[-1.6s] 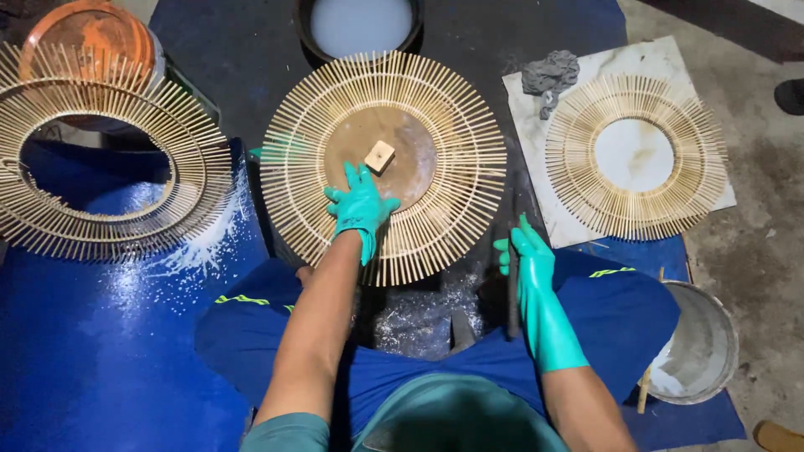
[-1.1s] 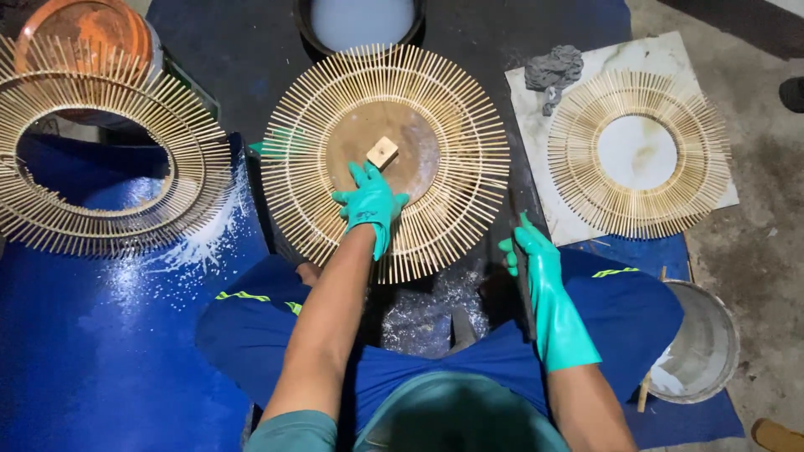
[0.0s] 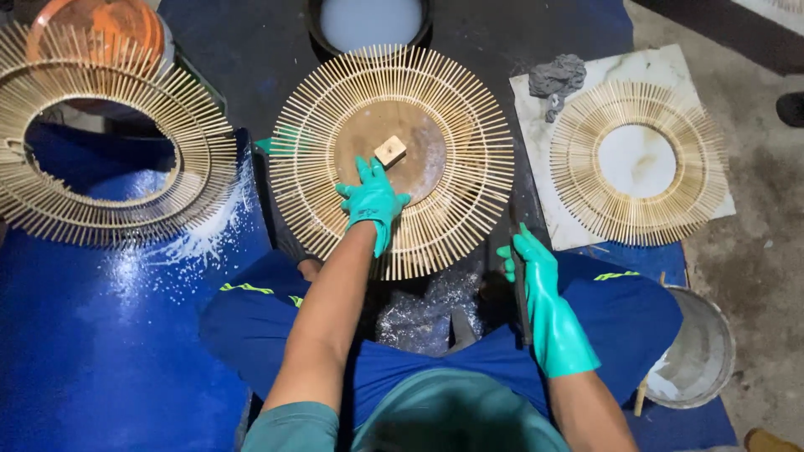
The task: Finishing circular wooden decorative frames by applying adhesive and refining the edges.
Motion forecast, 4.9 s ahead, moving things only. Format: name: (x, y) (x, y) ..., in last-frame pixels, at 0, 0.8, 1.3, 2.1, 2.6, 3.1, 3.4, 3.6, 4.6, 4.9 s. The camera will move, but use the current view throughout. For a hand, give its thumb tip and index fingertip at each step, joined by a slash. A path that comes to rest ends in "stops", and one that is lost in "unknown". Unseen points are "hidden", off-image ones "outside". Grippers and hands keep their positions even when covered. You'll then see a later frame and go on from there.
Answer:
left hand: (409, 200)/(372, 158) (413, 202)/(373, 166) (415, 205)/(377, 171) (418, 205)/(376, 174) (407, 209)/(377, 181) (418, 206)/(377, 177) (418, 205)/(377, 176) (419, 206)/(377, 176) (409, 208)/(374, 183) (410, 213)/(372, 183)

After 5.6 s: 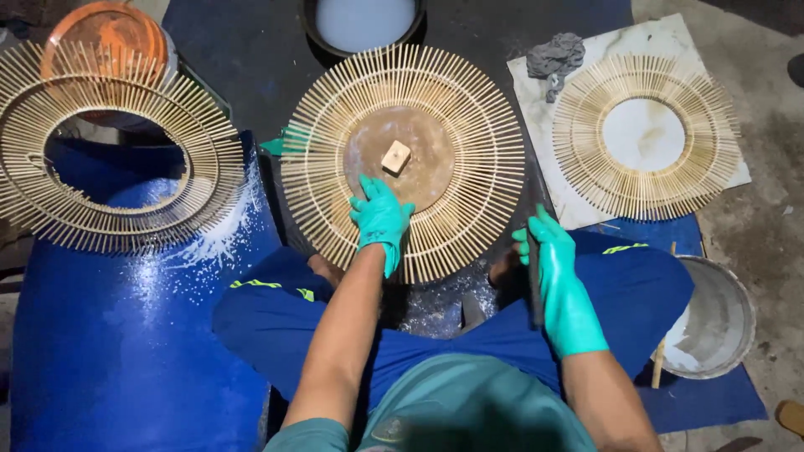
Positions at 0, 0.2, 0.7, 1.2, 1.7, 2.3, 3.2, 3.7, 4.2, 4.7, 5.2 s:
long flat metal file: (533, 251) (532, 253) (529, 246) (530, 249) (530, 252) (526, 253) (527, 245) (524, 240) (528, 244) (531, 242) (474, 86)
round wooden turntable with centre block: (397, 157) (395, 162) (391, 161) (391, 160) (393, 159) (382, 158) (386, 155) (391, 150) (397, 151) (379, 152) (379, 152)
left hand: (412, 212)/(372, 182) (409, 212)/(370, 184) (412, 211)/(366, 181) (410, 212)/(367, 179) (408, 212)/(369, 183) (407, 210)/(367, 184) (378, 211)/(356, 177) (387, 208)/(355, 174) (394, 205)/(359, 169) (343, 215)/(321, 204) (330, 225)/(330, 215)
right hand: (534, 224)/(536, 210) (533, 225)/(536, 211) (527, 223)/(529, 209) (525, 222)/(528, 206) (526, 219)/(530, 203) (524, 221)/(529, 205) (526, 215)/(530, 199) (525, 215)/(528, 199) (527, 216)/(531, 200) (531, 208)/(534, 191) (427, 128)/(437, 107)

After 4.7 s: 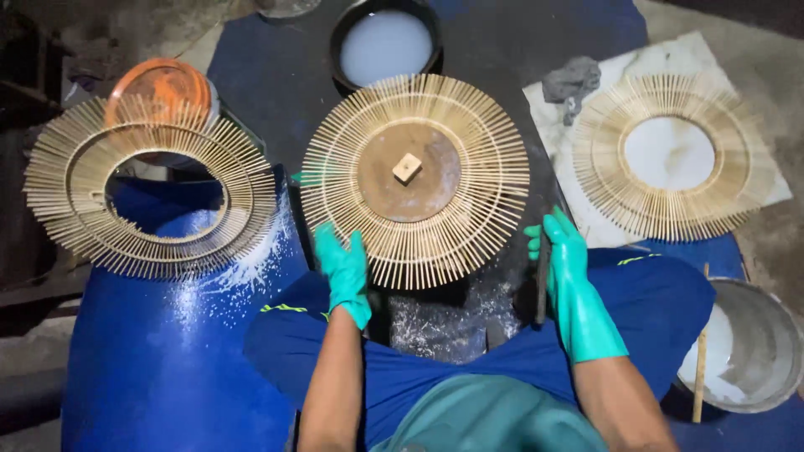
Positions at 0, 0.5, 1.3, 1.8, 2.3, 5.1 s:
round bamboo sunburst frame: (413, 177) (432, 159) (434, 136) (379, 167) (458, 112) hidden
round bamboo sunburst frame with hanging loop: (161, 191) (161, 191) (161, 191) (161, 191) hidden (131, 227)
long flat metal file: (544, 254) (471, 104) (430, 140) (476, 143) (547, 123) hidden
left hand: (358, 231)/(338, 222) (347, 242)/(348, 232) (347, 238)/(344, 229) (323, 252)/(322, 246) (400, 158)/(402, 162) (164, 193)/(158, 195)
right hand: (542, 219)/(546, 202) (430, 145)/(439, 125) (416, 162)/(417, 149) (476, 167)/(473, 158) (543, 113)/(530, 127) unknown

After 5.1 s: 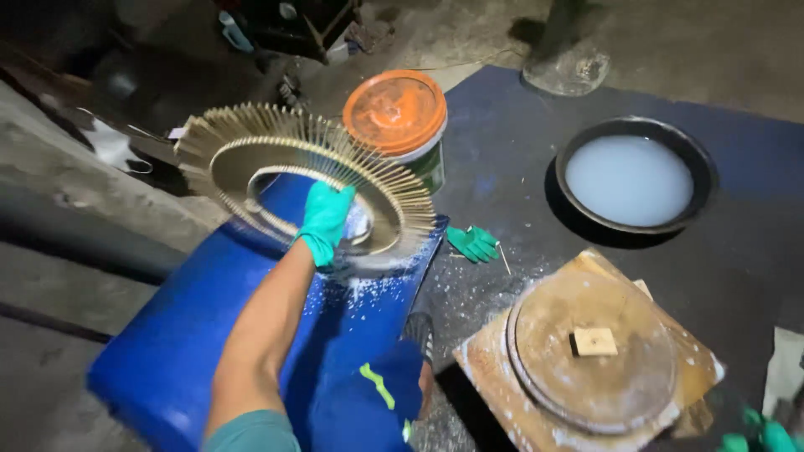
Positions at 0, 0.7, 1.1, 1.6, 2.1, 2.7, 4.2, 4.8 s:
round bamboo sunburst frame with hanging loop: (308, 191) (638, 441) outside (623, 428) (589, 367) (587, 371) (611, 372) (596, 383)
round wooden turntable with centre block: (593, 344) (593, 344) (593, 344) (593, 344) (593, 344) (593, 344) (610, 375) (591, 381)
left hand: (353, 183)/(347, 179) outside outside (470, 338)/(444, 309) (429, 314)/(430, 316) (429, 313)/(432, 314) (543, 431)/(558, 386) (562, 408)/(565, 337)

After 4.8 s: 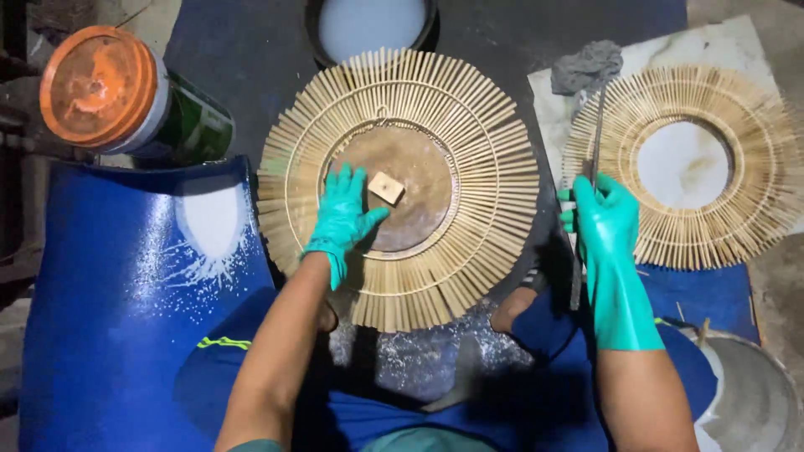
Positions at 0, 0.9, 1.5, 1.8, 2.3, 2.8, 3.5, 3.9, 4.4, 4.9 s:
round bamboo sunburst frame with hanging loop: (396, 188) (397, 197) (395, 202) (397, 206) (392, 202) (394, 192) (392, 196) (388, 201) (390, 189) (391, 184)
long flat metal file: (588, 195) (520, 255) (496, 263) (498, 272) (491, 284) (528, 308) (511, 303) (513, 322) (510, 310) (507, 312)
left hand: (391, 223)/(363, 173) (404, 241)/(360, 194) (414, 236)/(359, 187) (413, 237)/(363, 185) (411, 235)/(361, 187) (406, 237)/(362, 181) (401, 236)/(358, 183) (400, 232)/(355, 180) (408, 235)/(364, 182) (408, 240)/(371, 192)
right hand: (577, 184)/(577, 181) (514, 238)/(525, 215) (491, 236)/(485, 225) (486, 243)/(484, 229) (483, 259)/(480, 247) (525, 278)/(524, 265) (513, 283)/(511, 270) stops

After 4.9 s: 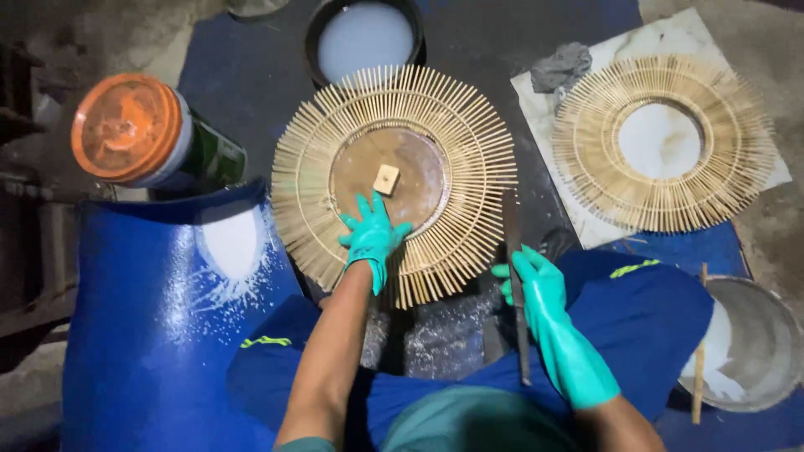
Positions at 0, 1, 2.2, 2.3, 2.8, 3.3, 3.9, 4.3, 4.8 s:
round bamboo sunburst frame with hanging loop: (392, 183) (402, 177) (403, 186) (403, 189) (407, 191) (401, 200) (398, 179) (403, 181) (405, 185)
long flat metal file: (516, 285) (526, 287) (609, 262) (593, 286) (566, 287) (571, 286) (561, 273) (564, 272) (560, 280)
round wooden turntable with centre block: (387, 180) (397, 175) (399, 185) (399, 188) (402, 191) (396, 197) (392, 179) (396, 183) (397, 185)
left hand: (414, 233)/(374, 194) (412, 233)/(381, 190) (423, 234)/(374, 195) (420, 235)/(374, 192) (402, 244)/(376, 188) (410, 239)/(371, 193) (438, 241)/(397, 209) (433, 249)/(395, 210) (420, 255)/(394, 213)
right hand: (515, 259)/(510, 249) (525, 260)/(518, 252) (562, 253)/(551, 232) (529, 259)/(522, 246) (511, 278)/(506, 267) (515, 264)/(508, 247) (504, 255)/(501, 239) (513, 259)/(507, 242) (514, 264)/(506, 245)

